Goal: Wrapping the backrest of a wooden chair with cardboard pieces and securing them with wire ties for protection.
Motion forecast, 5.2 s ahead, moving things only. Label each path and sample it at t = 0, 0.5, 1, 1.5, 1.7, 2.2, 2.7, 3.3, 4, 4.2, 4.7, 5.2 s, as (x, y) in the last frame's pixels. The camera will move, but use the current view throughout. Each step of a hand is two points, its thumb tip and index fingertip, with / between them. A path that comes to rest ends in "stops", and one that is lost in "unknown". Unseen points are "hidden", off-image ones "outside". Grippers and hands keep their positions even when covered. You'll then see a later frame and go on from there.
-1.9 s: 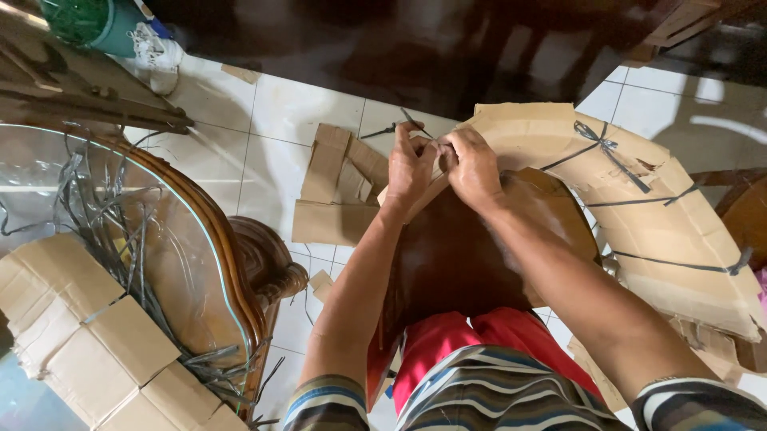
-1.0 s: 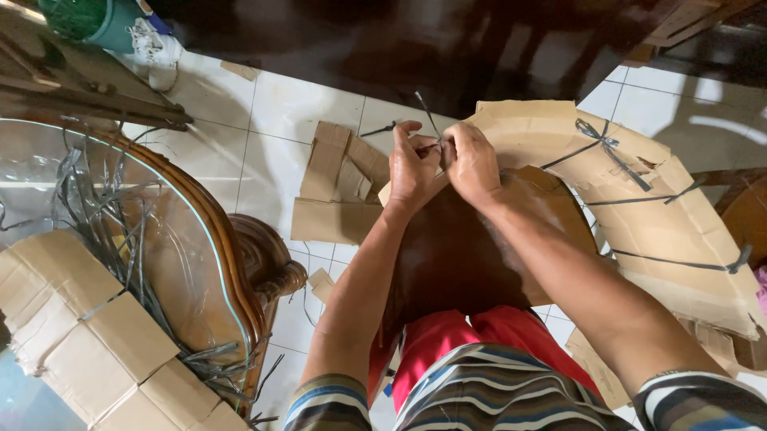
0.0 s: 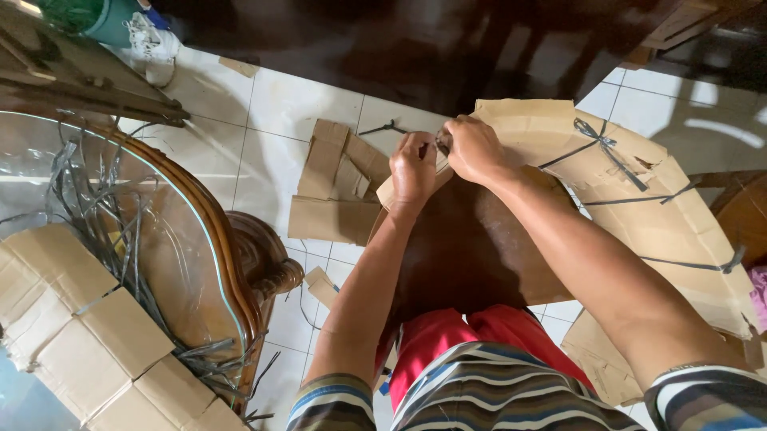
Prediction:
long creased cardboard piece with torn flaps: (105, 346) (105, 346) (105, 346) (105, 346) (105, 346) (105, 346) (105, 346) (105, 346) (144, 350) (153, 342) (210, 323) (201, 317)
black plastic tie string: (437, 141) (439, 142) (444, 148) (446, 156) stops
left hand: (433, 146)/(432, 140) (435, 147)/(436, 143) (429, 144)/(429, 143) (434, 186)/(407, 164) (430, 186)/(407, 176) (418, 200)/(393, 172) (377, 271)/(347, 249) (391, 358)/(347, 348) outside outside outside/(314, 413) outside
right hand: (445, 140)/(449, 141) (443, 140)/(447, 141) (469, 166)/(465, 153) (453, 215)/(454, 203) (435, 216)/(437, 198) (547, 366)/(549, 362) (550, 367)/(549, 359) (552, 364)/(547, 359) (478, 330)/(476, 322) (436, 365)/(430, 355) (291, 416)/(292, 406) (258, 421)/(256, 408)

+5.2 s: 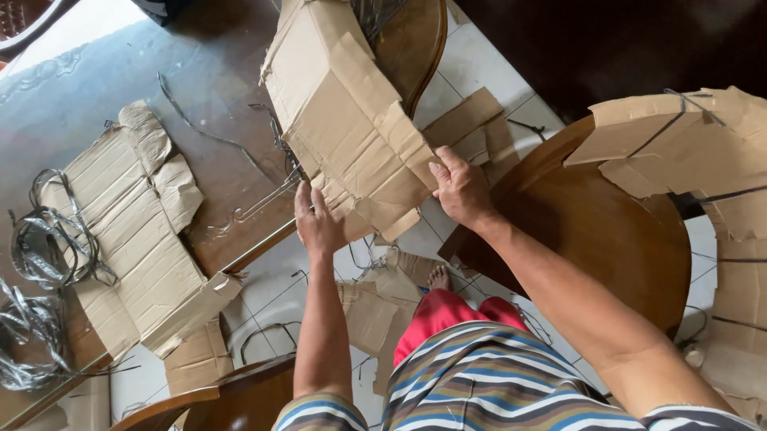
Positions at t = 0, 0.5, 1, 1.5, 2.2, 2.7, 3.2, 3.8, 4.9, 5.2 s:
long creased cardboard piece with torn flaps: (345, 126) (441, 101) (556, 179) (537, 174) (521, 177) (520, 194) (528, 201) (508, 182) (519, 195) (516, 200)
left hand: (317, 190)/(308, 181) (335, 194)/(307, 179) (368, 191)/(352, 176) (445, 207)/(432, 209) (438, 222)/(442, 209) (443, 257)/(436, 231) (454, 251)/(442, 255) (434, 224)/(425, 214) (498, 201)/(479, 172) (529, 180)/(505, 185)
right hand: (433, 164)/(429, 159) (576, 118)/(572, 117) (634, 275)/(633, 272) (608, 275)/(609, 272) (608, 279)/(610, 277) (637, 259)/(650, 251) (664, 239)/(664, 231) (589, 291)/(584, 291) (546, 313)/(546, 315) (551, 323)/(554, 323)

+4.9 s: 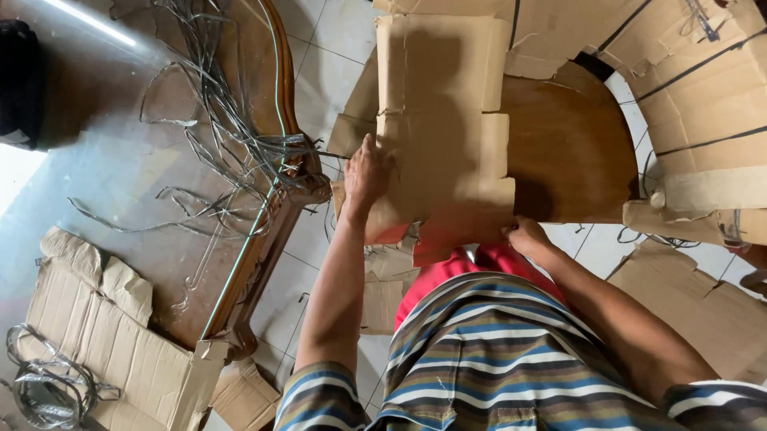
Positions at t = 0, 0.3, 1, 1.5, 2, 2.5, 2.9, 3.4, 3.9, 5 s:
long creased cardboard piece with torn flaps: (441, 132) (444, 136) (424, 120) (423, 120) (430, 109) (431, 107) (430, 108) (430, 109) (435, 104) (429, 108)
left hand: (393, 155)/(367, 137) (397, 125)/(392, 137) (412, 143)/(392, 111) (419, 130)/(408, 86) (422, 113)/(404, 74) (425, 110)/(406, 71) (425, 109)/(404, 72) (426, 109)/(397, 82) (430, 90)/(401, 80) (425, 101)/(406, 97)
right hand: (500, 229)/(505, 231) (504, 237)/(511, 234) (501, 232)/(508, 223) (524, 233)/(532, 228) (576, 184)/(578, 175) (583, 192)/(585, 190) (580, 192)/(579, 187) (571, 197)/(572, 194) (568, 197)/(573, 193) (577, 198)/(577, 197)

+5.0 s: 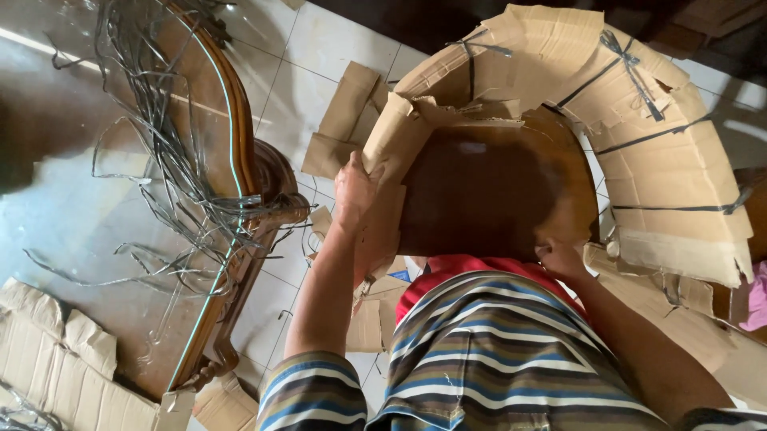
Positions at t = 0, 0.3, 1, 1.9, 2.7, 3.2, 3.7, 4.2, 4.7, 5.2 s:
long creased cardboard piece with torn flaps: (386, 174) (387, 174) (381, 178) (364, 190) (379, 189) (355, 194) (408, 147) (433, 153) (446, 151) (459, 169)
left hand: (381, 167)/(364, 161) (381, 171)/(361, 160) (383, 175)/(364, 165) (342, 276)/(307, 262) (337, 279)/(349, 269) (204, 253)/(219, 227) (296, 221)/(331, 193) (371, 189)/(365, 201) (393, 184)/(392, 197) (417, 200)/(421, 210)
right hand: (536, 250)/(538, 244) (533, 251)/(533, 243) (448, 226)/(441, 207) (374, 234)/(346, 215) (382, 231)/(380, 227) (397, 189)/(395, 195) (480, 118)/(489, 135) (496, 145)/(502, 144) (482, 202)/(504, 184) (409, 188)/(430, 156)

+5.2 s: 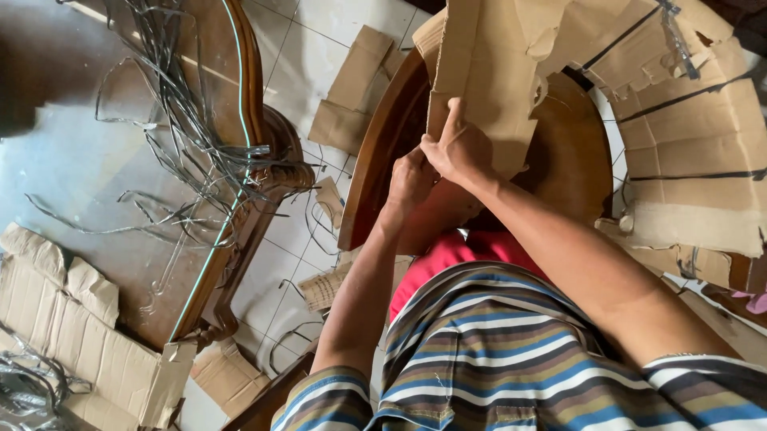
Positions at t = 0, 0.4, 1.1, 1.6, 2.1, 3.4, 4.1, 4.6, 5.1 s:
long creased cardboard piece with torn flaps: (479, 120) (483, 122) (475, 147) (438, 155) (409, 146) (399, 118) (403, 110) (419, 90) (417, 89)
left hand: (433, 152)/(436, 165) (405, 174)/(424, 172) (403, 233)/(406, 237) (357, 240)/(351, 219) (363, 223)/(334, 208) (343, 188)/(307, 180) (390, 154)/(381, 114) (403, 117)/(387, 81) (412, 114)/(381, 79)
right hand: (426, 138)/(450, 105) (452, 142)/(463, 104) (475, 143)/(482, 110) (468, 114)/(484, 79) (442, 115)/(461, 80) (423, 111)/(426, 56) (442, 79)/(402, 55) (492, 59)/(509, 25) (449, 74)/(471, 61)

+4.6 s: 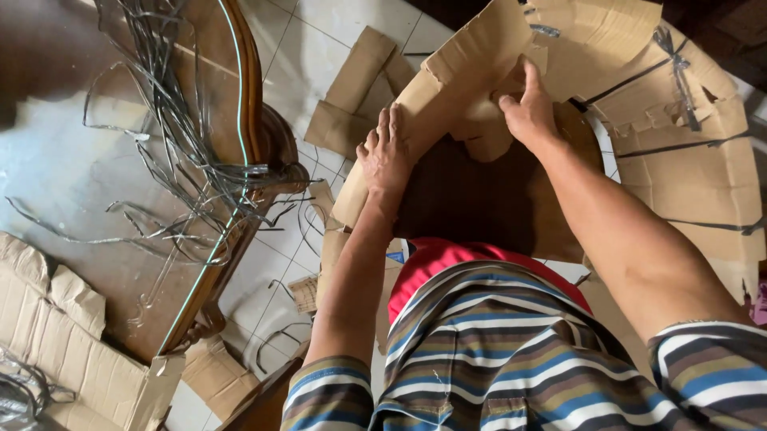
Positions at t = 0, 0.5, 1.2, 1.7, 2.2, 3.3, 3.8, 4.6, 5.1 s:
long creased cardboard piece with torn flaps: (425, 120) (423, 117) (419, 131) (413, 138) (462, 178) (507, 246) (506, 361) (399, 339) (400, 331)
left hand: (407, 143)/(393, 107) (416, 141)/(387, 105) (376, 144)/(375, 151) (380, 156)/(378, 163) (419, 203)/(416, 205) (485, 276)/(469, 240) (443, 354)/(460, 345) (333, 387)/(322, 366) (303, 396)/(318, 380)
right hand: (501, 96)/(520, 63) (457, 105)/(478, 90) (400, 161)/(410, 150) (419, 182)/(423, 168) (469, 182)/(472, 178) (500, 313)/(493, 291) (490, 406)/(484, 364) (527, 261)/(525, 238) (510, 195)/(497, 207)

